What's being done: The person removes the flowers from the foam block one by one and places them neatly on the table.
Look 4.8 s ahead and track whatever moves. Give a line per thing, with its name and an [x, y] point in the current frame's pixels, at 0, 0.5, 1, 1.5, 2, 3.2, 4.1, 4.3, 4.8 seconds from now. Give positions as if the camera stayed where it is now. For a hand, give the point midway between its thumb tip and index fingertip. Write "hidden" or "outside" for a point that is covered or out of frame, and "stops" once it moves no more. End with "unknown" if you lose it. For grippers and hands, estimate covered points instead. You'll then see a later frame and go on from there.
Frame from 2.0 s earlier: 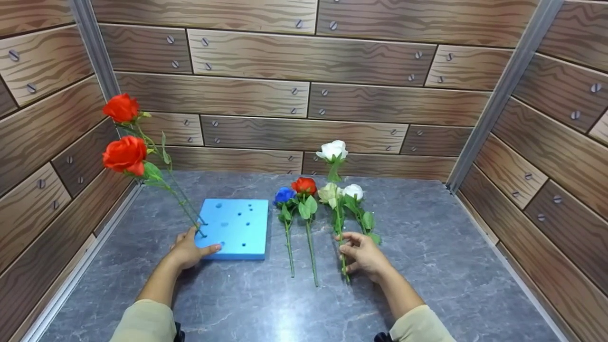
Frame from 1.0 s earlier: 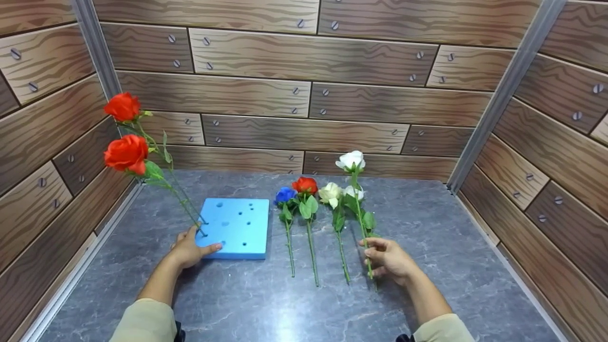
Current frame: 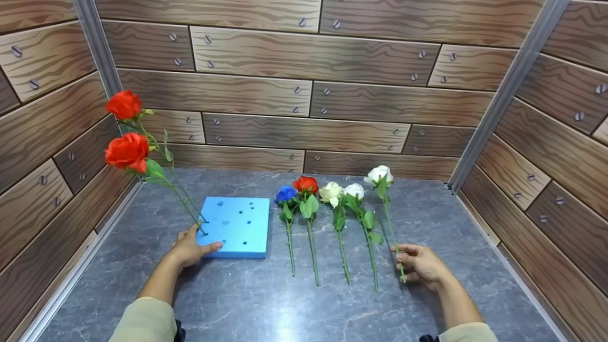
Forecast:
right hand: [397, 255] [403, 260] [404, 261] [402, 264] [401, 261] [366, 232] [315, 229] [304, 227] [282, 223]

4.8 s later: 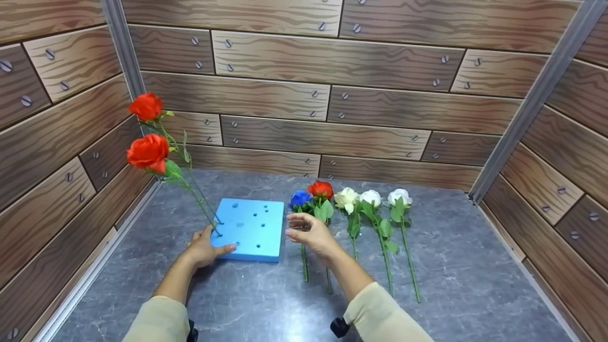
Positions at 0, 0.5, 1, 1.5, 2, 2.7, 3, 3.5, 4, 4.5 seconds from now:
red rose with shorter stem: [180, 179] [180, 179] [180, 179] [180, 179] [180, 179] [180, 179] [180, 179] [179, 182] [203, 175] [233, 156]
right hand: [296, 228] [279, 221] [264, 214] [249, 211] [233, 216] [227, 227] [224, 230] [224, 230] [228, 226] [239, 214]

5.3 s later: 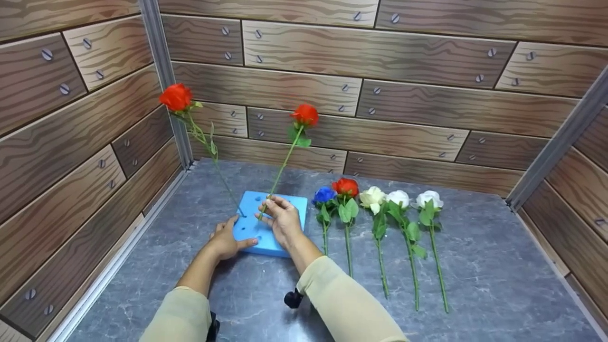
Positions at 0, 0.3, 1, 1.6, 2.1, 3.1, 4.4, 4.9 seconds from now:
red rose with shorter stem: [290, 154] [295, 154] [305, 160] [312, 166] [325, 172] [356, 182] [403, 212] [422, 223]
right hand: [276, 202] [285, 206] [302, 212] [314, 219] [328, 227] [362, 240] [411, 266] [432, 276]

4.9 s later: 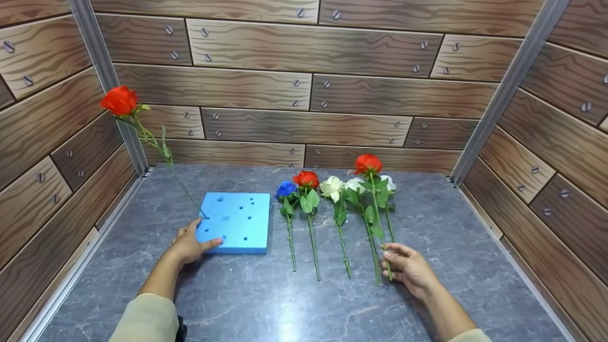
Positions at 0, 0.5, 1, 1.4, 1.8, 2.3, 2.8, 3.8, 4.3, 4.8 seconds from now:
red rose with shorter stem: [375, 204] [390, 208] [412, 205] [422, 214] [419, 222] [415, 223] stops
right hand: [388, 252] [403, 255] [425, 252] [436, 258] [438, 262] [434, 263] [432, 265] [398, 234] [360, 224] [321, 216]

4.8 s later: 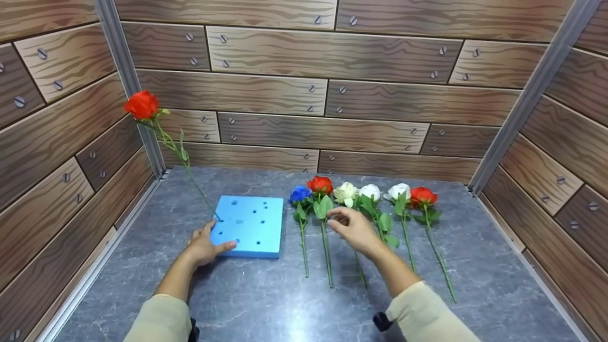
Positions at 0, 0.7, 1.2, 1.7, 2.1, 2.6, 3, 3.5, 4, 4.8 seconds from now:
red rose with long leafy stem: [179, 152] [179, 152] [179, 152] [179, 152] [179, 152] [179, 152] [179, 152] [181, 155] [190, 163] [198, 170]
right hand: [335, 222] [287, 217] [272, 210] [254, 204] [243, 202] [235, 205] [232, 210] [228, 214] stops

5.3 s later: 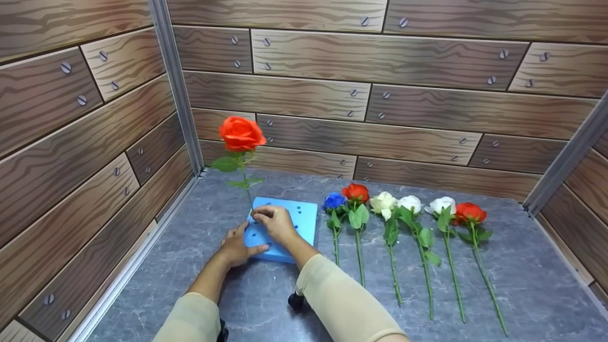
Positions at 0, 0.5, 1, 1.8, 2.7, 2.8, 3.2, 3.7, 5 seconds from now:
red rose with long leafy stem: [244, 173] [240, 173] [248, 180] [285, 153] [297, 149] [295, 151] [305, 159] [316, 167] [357, 186]
right hand: [263, 218] [261, 218] [262, 217] [273, 206] [290, 214] [293, 217] [307, 225] [323, 233] [368, 255]

